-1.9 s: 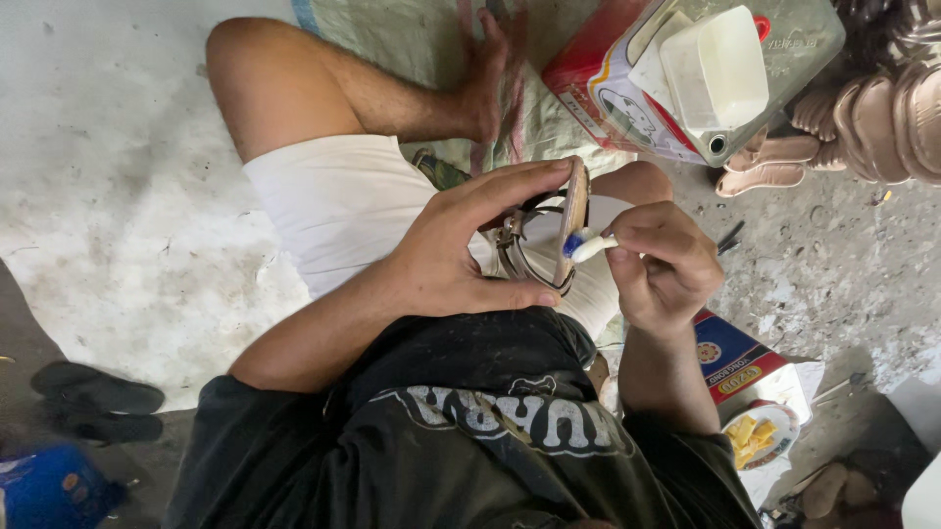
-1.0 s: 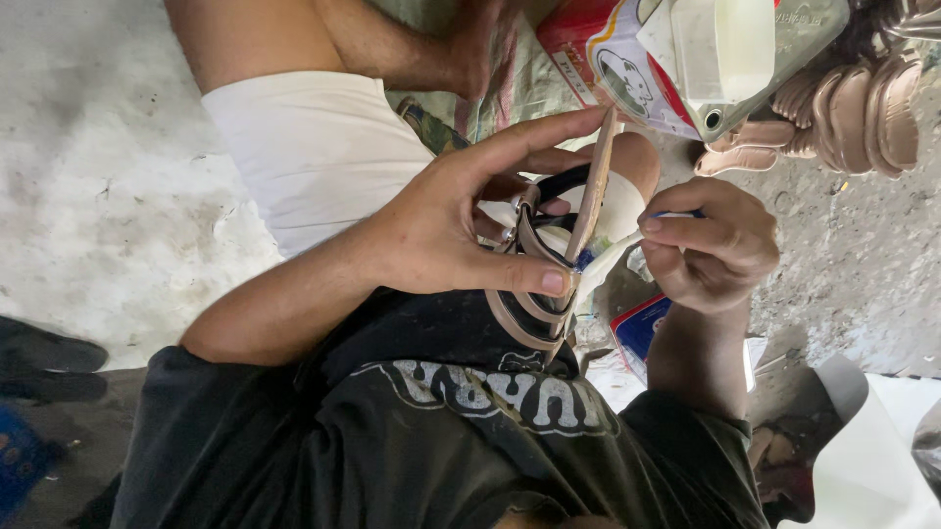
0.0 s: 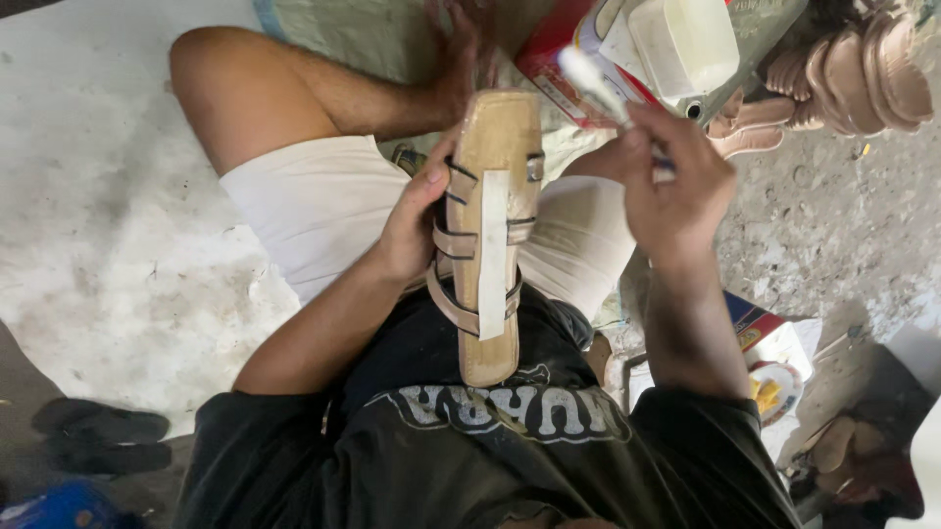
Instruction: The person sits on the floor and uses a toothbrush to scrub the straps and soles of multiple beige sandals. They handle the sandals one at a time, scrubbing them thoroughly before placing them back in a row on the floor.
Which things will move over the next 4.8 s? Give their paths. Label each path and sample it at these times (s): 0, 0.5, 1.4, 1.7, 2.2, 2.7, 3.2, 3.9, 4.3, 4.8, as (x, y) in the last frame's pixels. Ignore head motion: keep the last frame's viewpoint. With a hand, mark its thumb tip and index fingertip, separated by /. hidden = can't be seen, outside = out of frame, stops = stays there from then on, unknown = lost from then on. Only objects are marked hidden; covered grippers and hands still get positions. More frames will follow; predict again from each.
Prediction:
beige strappy sandal: (491, 235) (484, 237) (541, 222) (544, 221) (541, 217) (539, 214) (537, 217) (545, 239) (537, 214) (525, 225)
white and blue toothbrush: (617, 112) (610, 145) (599, 199) (607, 206) (604, 220) (599, 233) (590, 245) (606, 234) (598, 257) (576, 225)
left hand: (433, 166)/(492, 120) (447, 155)/(493, 166) (526, 186)/(522, 114) (534, 197)/(531, 123) (531, 193)/(525, 120) (520, 191)/(524, 110) (512, 173)/(513, 107) (527, 193)/(532, 126) (499, 175)/(506, 112) (473, 154)/(504, 115)
right hand: (635, 123)/(641, 100) (723, 22)/(718, 16) (596, 201)/(608, 192) (613, 208)/(619, 200) (610, 219)/(616, 213) (603, 230)/(607, 224) (589, 240)/(598, 237) (613, 230)/(619, 221) (602, 255)/(610, 251) (591, 237)/(595, 228)

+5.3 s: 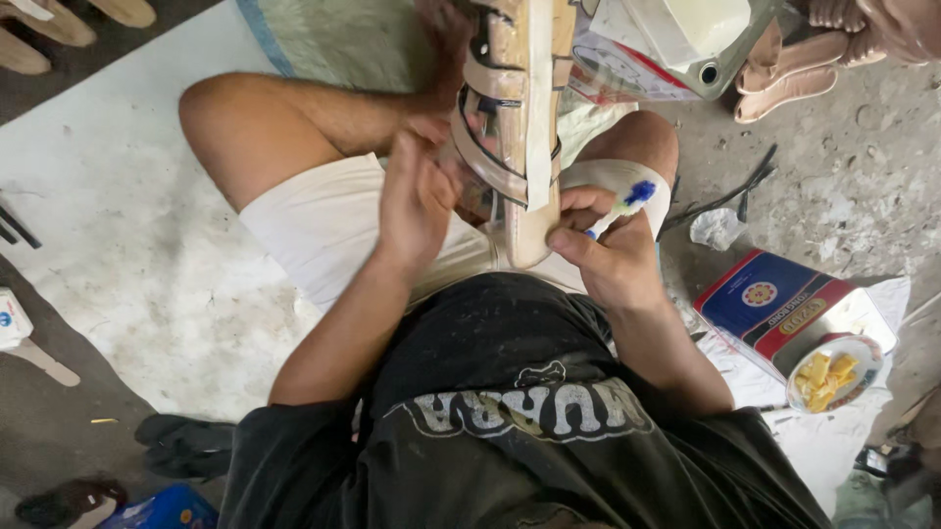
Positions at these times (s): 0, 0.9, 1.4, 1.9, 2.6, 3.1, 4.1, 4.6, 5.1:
beige strappy sandal: (522, 103) (467, 126) (519, 125) (509, 144) (493, 147) (495, 151) (474, 147) (473, 137) (550, 128)
white and blue toothbrush: (603, 222) (623, 190) (636, 170) (581, 197) (584, 217) (591, 217) (579, 239) (578, 300) (654, 167)
left hand: (398, 129)/(444, 114) (443, 169)/(472, 157) (481, 176)/(512, 172) (497, 204)/(514, 192) (497, 203)/(508, 181) (503, 218)/(515, 191) (488, 204)/(500, 188) (471, 175)/(493, 159) (539, 173)/(515, 138)

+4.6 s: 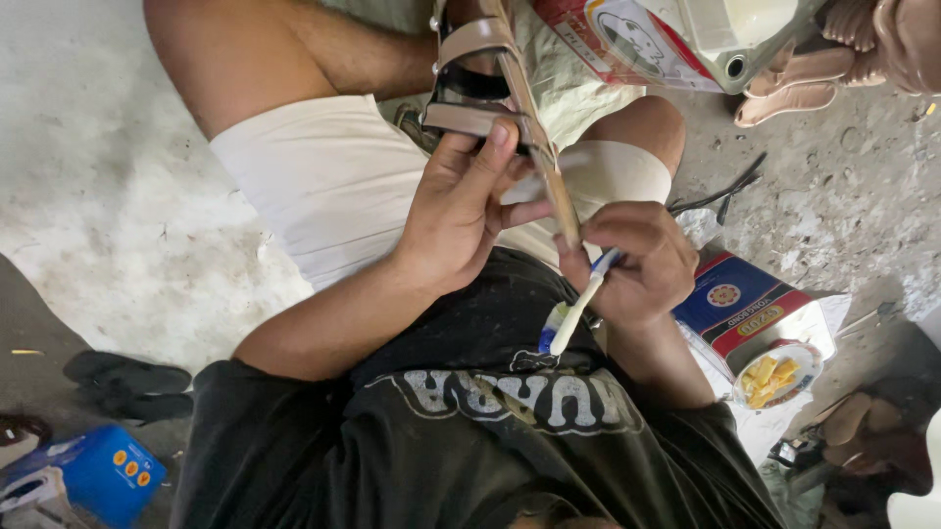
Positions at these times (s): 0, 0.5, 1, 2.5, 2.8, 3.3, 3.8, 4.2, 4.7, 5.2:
beige strappy sandal: (509, 91) (592, 96) (515, 91) (541, 142) (551, 177) (536, 203) (532, 204) (527, 204) (518, 199) (522, 183)
white and blue toothbrush: (591, 288) (694, 158) hidden (599, 206) (648, 125) (644, 138) (629, 158) (614, 177) (597, 189) (669, 239)
left hand: (504, 135)/(526, 121) (569, 145)/(554, 101) (515, 136)/(489, 58) (534, 178)/(540, 104) (532, 205)/(558, 114) (533, 201)/(564, 79) (530, 194)/(549, 66) (526, 181)/(541, 58) (520, 172)/(520, 54) (493, 148)/(489, 35)
right hand: (563, 239)/(608, 229) (663, 149)/(678, 143) outside (602, 210)/(609, 201) (648, 142)/(664, 123) (641, 145)/(656, 126) (632, 154)/(646, 151) (622, 175)/(632, 167) (600, 187)/(610, 182) (677, 226)/(680, 206)

